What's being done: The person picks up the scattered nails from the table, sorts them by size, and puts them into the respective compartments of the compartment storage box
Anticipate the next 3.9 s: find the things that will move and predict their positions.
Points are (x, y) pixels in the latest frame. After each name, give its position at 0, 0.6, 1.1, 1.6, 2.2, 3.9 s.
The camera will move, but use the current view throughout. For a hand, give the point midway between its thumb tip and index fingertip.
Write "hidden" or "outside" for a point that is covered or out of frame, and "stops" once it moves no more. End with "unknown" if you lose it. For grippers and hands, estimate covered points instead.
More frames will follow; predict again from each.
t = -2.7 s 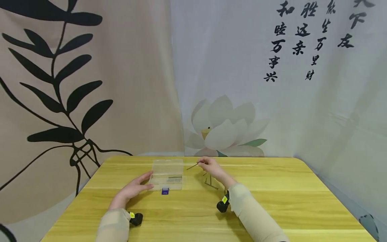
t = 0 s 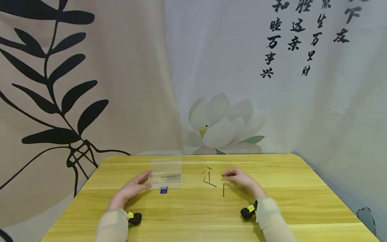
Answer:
long metal nail: (224, 190) (224, 190) (223, 190) (222, 189) (222, 186) (225, 168)
right hand: (220, 177) (219, 185) (220, 186) (222, 187) (222, 184) (226, 168)

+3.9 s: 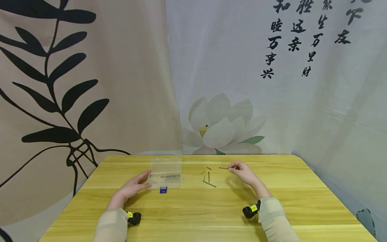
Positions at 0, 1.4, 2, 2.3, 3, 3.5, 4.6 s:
long metal nail: (225, 168) (200, 159) (187, 160) (181, 162) (172, 166) (168, 170) (167, 176)
right hand: (225, 168) (200, 159) (187, 160) (182, 161) (173, 165) (168, 170) (167, 175)

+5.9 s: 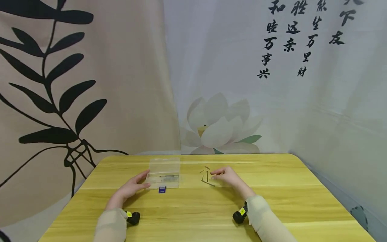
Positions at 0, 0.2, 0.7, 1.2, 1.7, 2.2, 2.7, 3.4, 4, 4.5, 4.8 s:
long metal nail: (208, 183) (208, 183) (208, 183) (207, 184) (206, 184) (206, 184) (209, 182) (214, 165) (215, 160) (208, 163) (200, 164)
right hand: (208, 175) (209, 179) (209, 185) (209, 186) (209, 186) (209, 184) (212, 181) (218, 164) (218, 158) (210, 161) (202, 162)

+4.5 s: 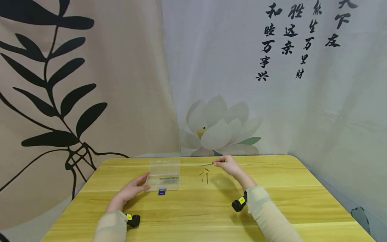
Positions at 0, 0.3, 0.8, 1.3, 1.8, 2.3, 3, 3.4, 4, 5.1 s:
long metal nail: (207, 165) (199, 165) (183, 168) (173, 171) (166, 176) (166, 177) hidden hidden hidden hidden
right hand: (210, 162) (201, 164) (186, 165) (175, 168) (168, 172) (166, 173) (187, 164) (200, 162) (206, 169) (204, 174)

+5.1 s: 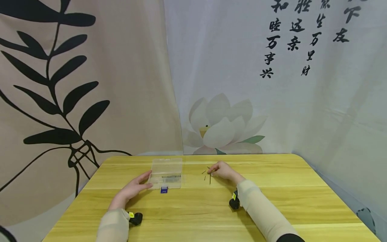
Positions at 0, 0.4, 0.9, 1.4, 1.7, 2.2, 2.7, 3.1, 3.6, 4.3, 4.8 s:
long metal nail: (210, 179) (208, 179) (208, 179) (210, 178) (211, 172) (211, 162) (210, 157) (205, 157) (190, 162) (174, 168) (168, 172)
right hand: (206, 173) (207, 174) (209, 175) (212, 175) (212, 170) (213, 160) (213, 155) (207, 155) (192, 160) (176, 165) (171, 169)

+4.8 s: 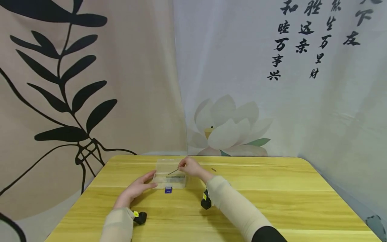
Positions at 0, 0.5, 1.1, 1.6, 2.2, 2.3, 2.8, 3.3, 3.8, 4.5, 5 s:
right hand: (175, 169) (173, 171) (176, 168) (192, 160) (209, 162) (210, 163) (213, 169) (212, 171) stops

